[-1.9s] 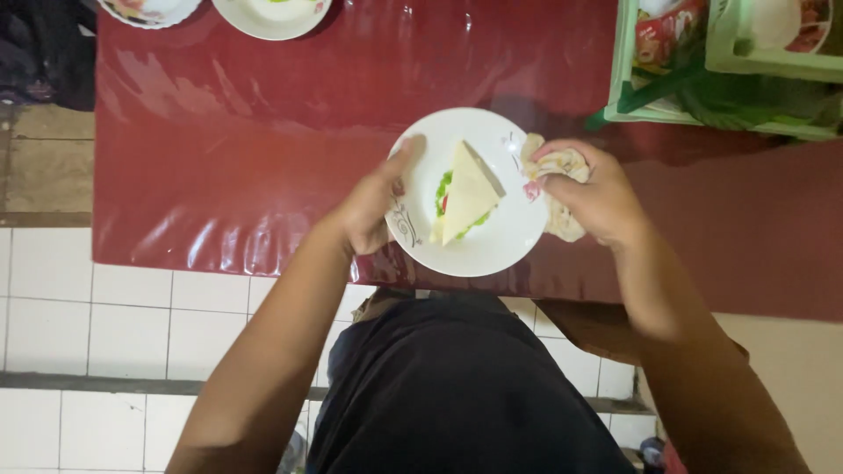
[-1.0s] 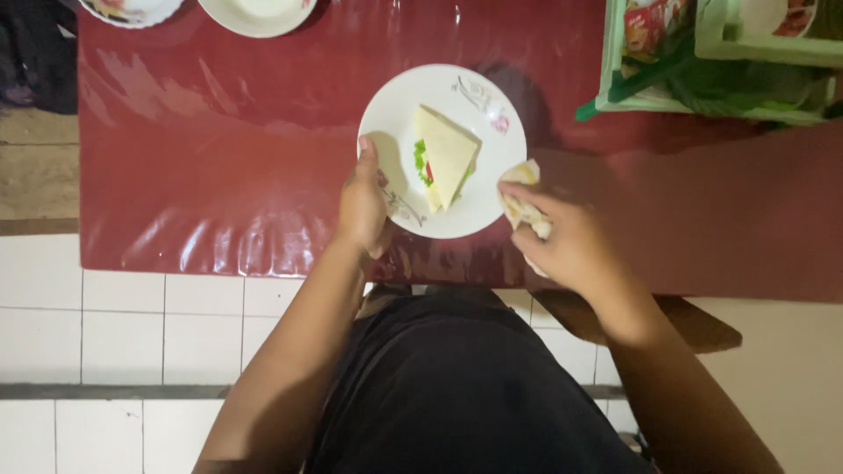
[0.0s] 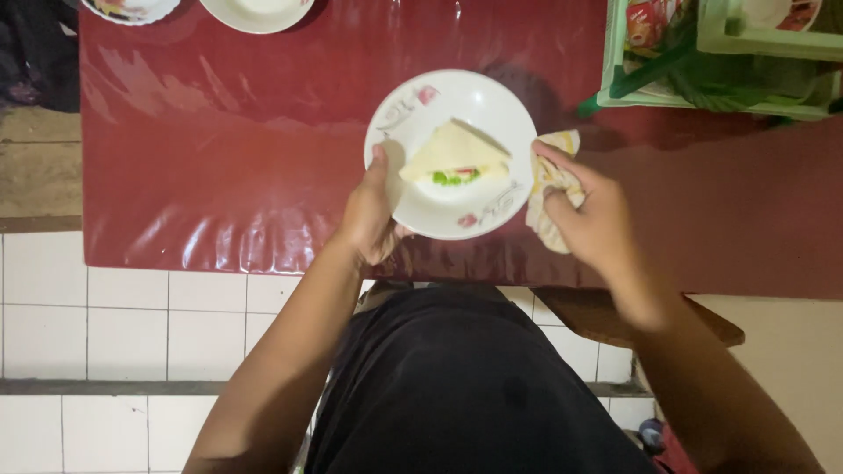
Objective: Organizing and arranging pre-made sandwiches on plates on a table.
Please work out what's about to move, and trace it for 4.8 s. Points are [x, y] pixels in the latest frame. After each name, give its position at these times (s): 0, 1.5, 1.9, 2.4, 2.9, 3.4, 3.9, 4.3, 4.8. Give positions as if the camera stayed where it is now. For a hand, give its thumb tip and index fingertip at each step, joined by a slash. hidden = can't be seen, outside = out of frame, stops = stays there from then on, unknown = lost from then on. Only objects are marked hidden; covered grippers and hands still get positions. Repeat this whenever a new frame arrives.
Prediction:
white rose-patterned plate with sandwich: [452, 154] [443, 210] [445, 174] [406, 39] [399, 21] stops
pale yellow cloth: [553, 191] [550, 216] [550, 216] [550, 216] [550, 216] [413, 224] [418, 286] [414, 246] [437, 205]
left hand: [377, 148]/[419, 161] [362, 151]/[415, 161] [310, 122]/[370, 126] [330, 150]/[350, 147] [330, 159]/[347, 157] [419, 227]/[424, 223] [410, 253]/[427, 256] [316, 288]/[332, 282] [258, 309]/[276, 295]
right hand: [545, 198]/[530, 160] [532, 170]/[530, 169] [495, 205]/[487, 192] [420, 100]/[427, 81] [425, 123]/[441, 111] [405, 266]/[415, 231] [438, 320]/[445, 288] [414, 268]/[398, 258] [417, 236]/[436, 208]

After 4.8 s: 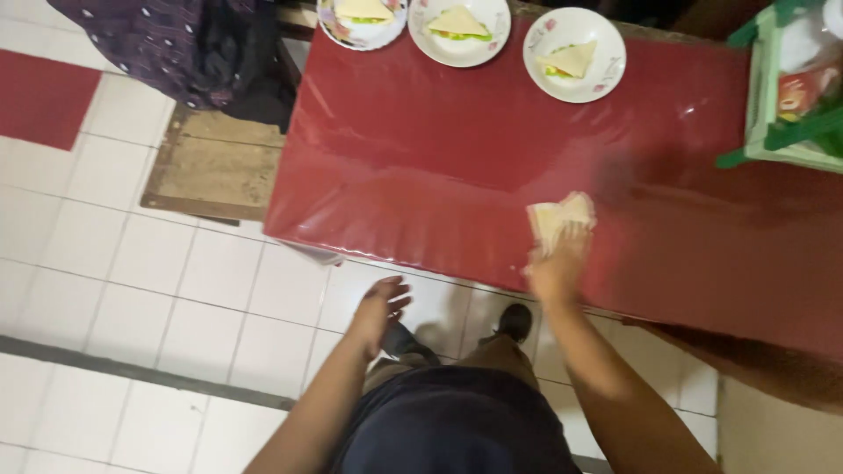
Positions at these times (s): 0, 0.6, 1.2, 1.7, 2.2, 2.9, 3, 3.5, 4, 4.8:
white rose-patterned plate with sandwich: [574, 54] [574, 54] [574, 54] [574, 54] [574, 54] [567, 60] [570, 87] [552, 159] [551, 151] [551, 151]
pale yellow cloth: [561, 221] [499, 229] [522, 223] [558, 232] [695, 233] [690, 209] stops
white rose-patterned plate with sandwich: [458, 20] [458, 20] [458, 20] [458, 20] [458, 20] [458, 20] [458, 20] [458, 20] [458, 20] [421, 33]
left hand: [387, 285]/[399, 278] [481, 221]/[501, 230] [526, 228]/[545, 229] [569, 236]/[554, 264] [534, 212]/[538, 220] [491, 203]/[495, 200] [489, 203]/[495, 200] [506, 208]/[499, 204] [451, 196]/[454, 191] [351, 157]/[367, 156]
right hand: [532, 250]/[556, 226] [488, 265]/[489, 242] [526, 257]/[524, 208] [564, 223]/[567, 215] [626, 197]/[658, 158] [577, 107]/[579, 101] [577, 135]/[579, 128] [562, 205]/[559, 200] [494, 213]/[485, 219] [439, 73]/[431, 78]

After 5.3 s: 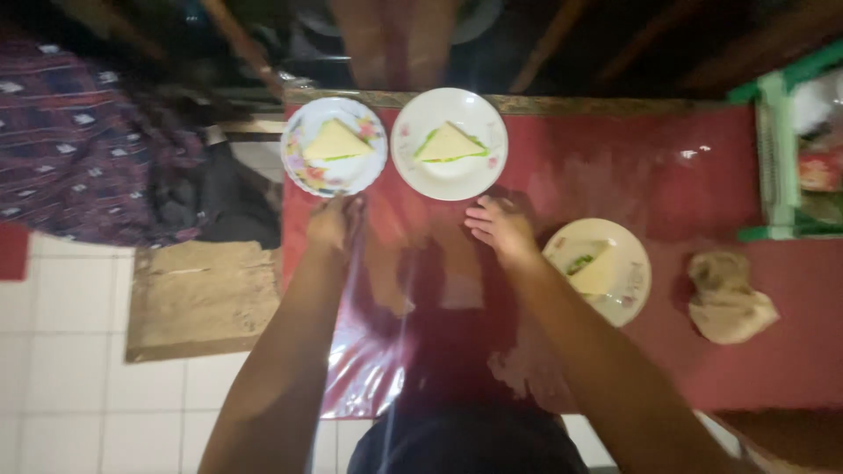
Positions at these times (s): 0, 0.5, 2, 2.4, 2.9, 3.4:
white rose-patterned plate with sandwich: [595, 273] [619, 280] [442, 326] stops
white rose-patterned plate with sandwich: [449, 144] [449, 144] [470, 145] [495, 171] [494, 189] [499, 195]
colorful floral scalloped plate with sandwich: [335, 147] [342, 142] [342, 142] [289, 125] [334, 206] [351, 218]
left hand: [345, 194]/[348, 190] [529, 287]/[532, 280] [340, 287]/[348, 276] [293, 165]/[292, 164] [326, 244]/[326, 242] [373, 306]/[390, 310]
right hand: [487, 199]/[480, 202] [663, 274]/[656, 262] [499, 179]/[495, 174] [531, 201]/[520, 212] [527, 230]/[511, 237] [500, 303]/[502, 302]

